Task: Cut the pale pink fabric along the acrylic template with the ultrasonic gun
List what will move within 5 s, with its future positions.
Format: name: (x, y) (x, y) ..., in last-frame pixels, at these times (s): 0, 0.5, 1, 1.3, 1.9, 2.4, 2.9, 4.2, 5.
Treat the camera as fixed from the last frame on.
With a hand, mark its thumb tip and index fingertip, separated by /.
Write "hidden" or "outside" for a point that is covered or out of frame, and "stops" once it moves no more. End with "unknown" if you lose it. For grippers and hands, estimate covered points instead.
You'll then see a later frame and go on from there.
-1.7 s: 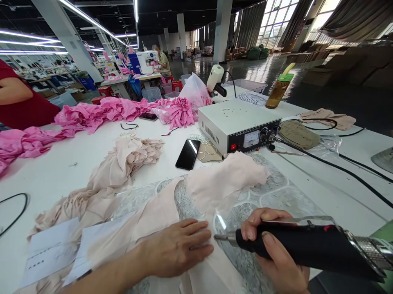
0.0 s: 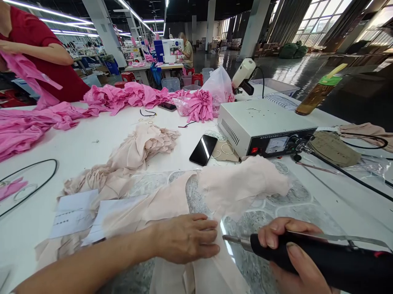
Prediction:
black ultrasonic cutting gun: (322, 261) (317, 264) (318, 266) (316, 265) (322, 265) (318, 260) (323, 255) (348, 282) outside
pale pink fabric piece: (200, 273) (197, 275) (198, 274) (198, 273) (198, 273) (200, 266) (201, 266) (198, 280) (206, 293)
left hand: (212, 252)/(216, 249) (212, 251)/(216, 249) (212, 250)/(216, 249) (212, 249)/(216, 248) (211, 250)/(216, 249) (213, 250)/(217, 248) (212, 250)/(217, 247) (214, 265)/(222, 253) (219, 272)/(230, 252)
right hand: (290, 237)/(293, 233) (292, 247)/(294, 240) (286, 247)/(289, 243) (287, 248)/(288, 242) (286, 245)/(290, 243) (277, 237)/(282, 238) (279, 228)/(283, 226) (312, 258)/(309, 252) outside/(346, 289)

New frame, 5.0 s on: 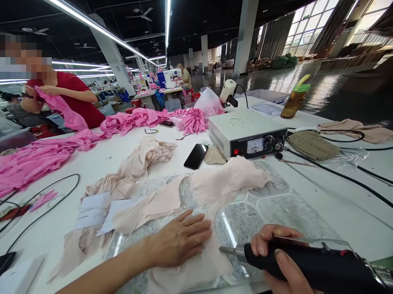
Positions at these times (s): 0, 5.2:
pale pink fabric piece: (190, 265) (208, 238)
left hand: (201, 250)/(212, 235) (177, 279)/(174, 284)

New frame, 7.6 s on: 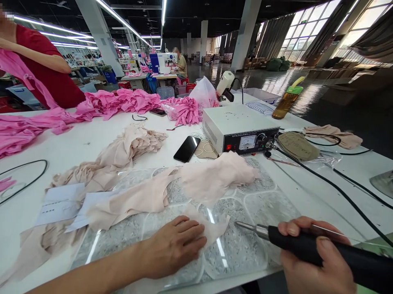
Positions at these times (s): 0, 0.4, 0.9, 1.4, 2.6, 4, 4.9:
black ultrasonic cutting gun: (325, 253) (327, 261) (328, 256) (328, 246) (333, 243) (334, 247) (320, 240)
pale pink fabric piece: (175, 253) (175, 257) (176, 253) (174, 246) (177, 243) (181, 235) (182, 239)
left hand: (199, 249)/(208, 243) (206, 243)/(214, 237) (214, 238)/(221, 232) (213, 242)/(225, 223) (209, 235)/(226, 227) (213, 232)/(229, 227) (214, 234)/(226, 229)
right hand: (317, 240)/(320, 232) (299, 237)/(296, 230) (303, 234)/(301, 227) (301, 223)/(301, 219) (301, 218)/(300, 215) (309, 224)/(304, 220) (308, 224)/(308, 223)

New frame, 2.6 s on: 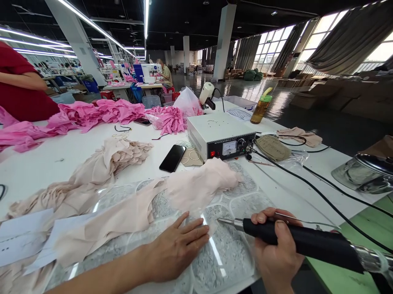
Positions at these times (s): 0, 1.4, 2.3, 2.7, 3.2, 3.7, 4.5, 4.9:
black ultrasonic cutting gun: (304, 241) (305, 245) (294, 239) (289, 236) (281, 236) (270, 229) (277, 231) (277, 231)
pale pink fabric piece: (163, 265) (167, 255) (169, 259) (167, 261) (167, 264) (163, 273) (164, 271) (161, 278)
left hand: (197, 250)/(213, 238) (201, 245)/(216, 238) (202, 248)/(214, 240) (204, 248)/(215, 240) (202, 248)/(215, 241) (200, 249)/(213, 242) (200, 250)/(215, 240) (197, 257)/(210, 246)
right hand: (277, 219)/(277, 217) (284, 224)/(280, 221) (283, 225)/(283, 223) (278, 224)/(281, 223) (271, 224)/(279, 227) (264, 218)/(273, 222) stops

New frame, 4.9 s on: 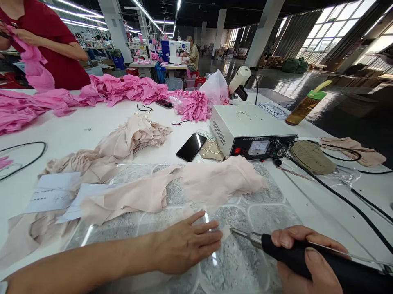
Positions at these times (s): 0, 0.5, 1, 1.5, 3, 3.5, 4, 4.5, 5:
black ultrasonic cutting gun: (322, 263) (315, 265) (317, 265) (329, 280) (354, 280) (363, 281) (357, 276) (356, 274) (337, 263)
pale pink fabric piece: (169, 261) (170, 261) (170, 259) (170, 264) (166, 253) (174, 244) (175, 240) (175, 241) (171, 244)
left hand: (206, 253)/(221, 246) (207, 253)/(221, 247) (205, 252)/(221, 246) (206, 252)/(223, 247) (207, 247)/(212, 244) (203, 246)/(200, 240) (204, 249)/(198, 239) (203, 251)/(198, 238) (196, 249)/(198, 240)
right hand: (304, 245)/(315, 247) (294, 245)/(302, 245) (288, 241)/(295, 243) (307, 257)/(309, 256) (306, 242)/(311, 242) (308, 239)/(308, 238) (307, 238)/(308, 236) (305, 235)/(305, 233) (297, 229)/(296, 228)

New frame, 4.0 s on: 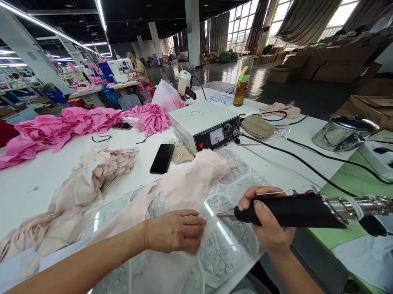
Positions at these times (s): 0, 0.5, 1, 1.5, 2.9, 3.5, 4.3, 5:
black ultrasonic cutting gun: (287, 211) (286, 210) (276, 208) (270, 231) (257, 237) (248, 243) (245, 246) (254, 246)
pale pink fabric piece: (171, 261) (171, 262) (170, 267) (165, 275) (163, 279) (158, 286) (163, 286) (164, 285)
left hand: (200, 253)/(194, 246) (200, 255)/(194, 245) (196, 257)/(195, 246) (199, 257)/(195, 250) (199, 257)/(196, 252) (200, 261)/(195, 255) (195, 259)/(195, 254) (195, 257)/(197, 252)
right hand: (256, 200)/(257, 198) (255, 198)/(255, 196) (249, 196)/(250, 195) (257, 218)/(257, 213) (236, 226)/(239, 224) (231, 236)/(234, 231) (229, 244)/(232, 240) (235, 237)/(240, 231)

